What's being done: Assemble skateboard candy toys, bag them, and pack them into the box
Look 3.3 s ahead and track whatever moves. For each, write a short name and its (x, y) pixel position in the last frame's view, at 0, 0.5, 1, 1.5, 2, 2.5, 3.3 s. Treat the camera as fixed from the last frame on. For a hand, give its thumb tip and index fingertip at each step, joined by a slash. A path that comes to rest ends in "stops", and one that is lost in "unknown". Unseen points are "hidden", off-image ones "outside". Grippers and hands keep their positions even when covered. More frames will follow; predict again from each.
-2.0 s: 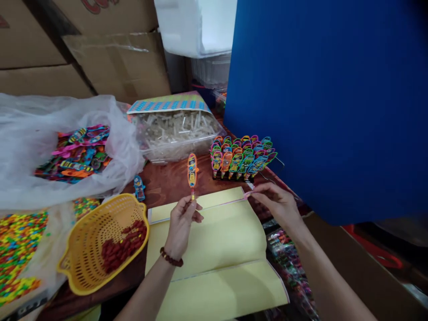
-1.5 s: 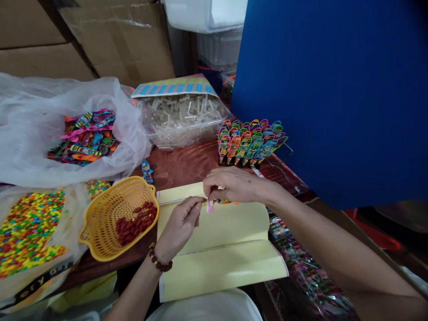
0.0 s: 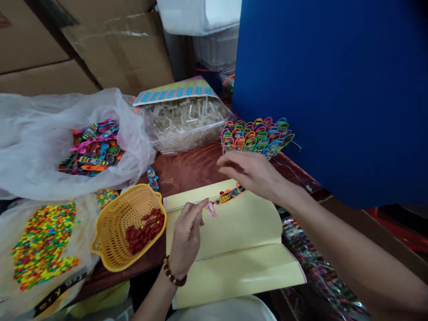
orange skateboard candy toy: (225, 197) (213, 180) (218, 181) (224, 182) (223, 183) (307, 160) (283, 154)
small pink sticker label: (211, 209) (201, 199) (208, 200) (217, 200) hidden hidden hidden
left hand: (200, 214)/(210, 201) (198, 205)/(199, 195) (204, 209)/(205, 192) (213, 212)/(217, 196) (218, 217)/(216, 202) (222, 215)/(214, 195) (218, 216)/(221, 203)
right hand: (222, 175)/(218, 176) (204, 201)/(208, 206) (209, 202)/(213, 197) (217, 202)/(217, 200) (217, 205)/(219, 206) (274, 172)/(271, 172) (271, 164)/(270, 165)

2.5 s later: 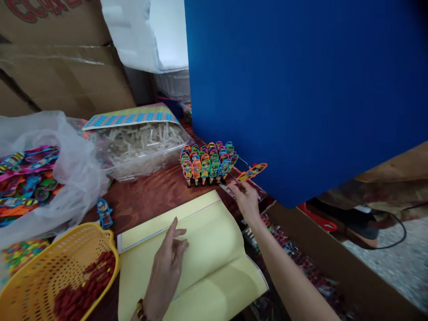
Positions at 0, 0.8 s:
orange skateboard candy toy: (248, 175) (234, 170)
left hand: (184, 242)/(176, 221) (180, 243)/(183, 227)

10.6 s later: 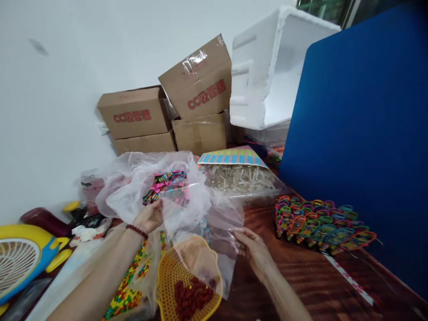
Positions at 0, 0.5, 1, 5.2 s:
clear plastic bag: (204, 236) (225, 243) (231, 247) (250, 246)
left hand: (163, 200)/(164, 201) (214, 228)/(214, 228) (228, 244)/(231, 243) (226, 252)/(249, 225)

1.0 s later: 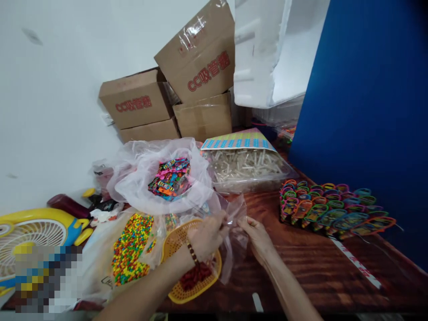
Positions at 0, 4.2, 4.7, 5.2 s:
clear plastic bag: (229, 230) (246, 229) (231, 193) (239, 204)
left hand: (226, 226)/(230, 226) (219, 235)/(243, 209) (202, 215)/(245, 196) (223, 214)/(246, 193)
right hand: (236, 219)/(240, 228) (247, 244)/(238, 215) unknown

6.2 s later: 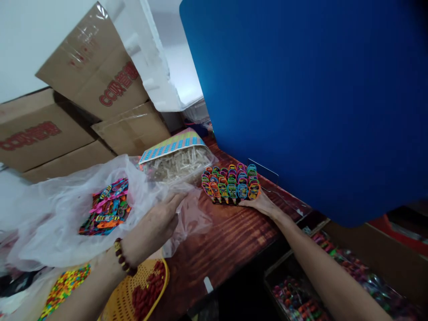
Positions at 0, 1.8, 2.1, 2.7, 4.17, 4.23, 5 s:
orange skateboard candy toy: hidden (332, 279) (315, 258) (304, 265) (274, 245) (275, 245) (294, 252)
black tray of skateboard candy toys: hidden (278, 247) (273, 231) (263, 225) (246, 231) (247, 230) (262, 236)

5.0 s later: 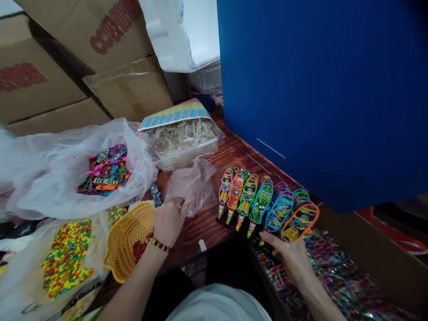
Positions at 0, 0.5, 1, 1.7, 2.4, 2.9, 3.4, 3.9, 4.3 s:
orange skateboard candy toy: (297, 226) (347, 251) (338, 254) (325, 258) (316, 227) (305, 216) (290, 209) (280, 210) (280, 211)
black tray of skateboard candy toys: (263, 210) (301, 225) (289, 231) (273, 238) (273, 227) (266, 217) (255, 208) (250, 206) (248, 206)
clear plastic bag: (191, 186) (206, 183) (209, 186) (212, 178) (205, 185) (204, 184) (201, 182) (200, 181) (199, 184)
left hand: (189, 200)/(183, 206) (201, 216)/(212, 203) (209, 219)/(219, 202) (206, 218)/(223, 192) (214, 228)/(230, 213) (206, 219)/(203, 207) (205, 218)/(203, 204) (206, 217)/(206, 217) (214, 225)/(218, 226)
right hand: (261, 230)/(265, 224) (290, 243)/(294, 229) unknown

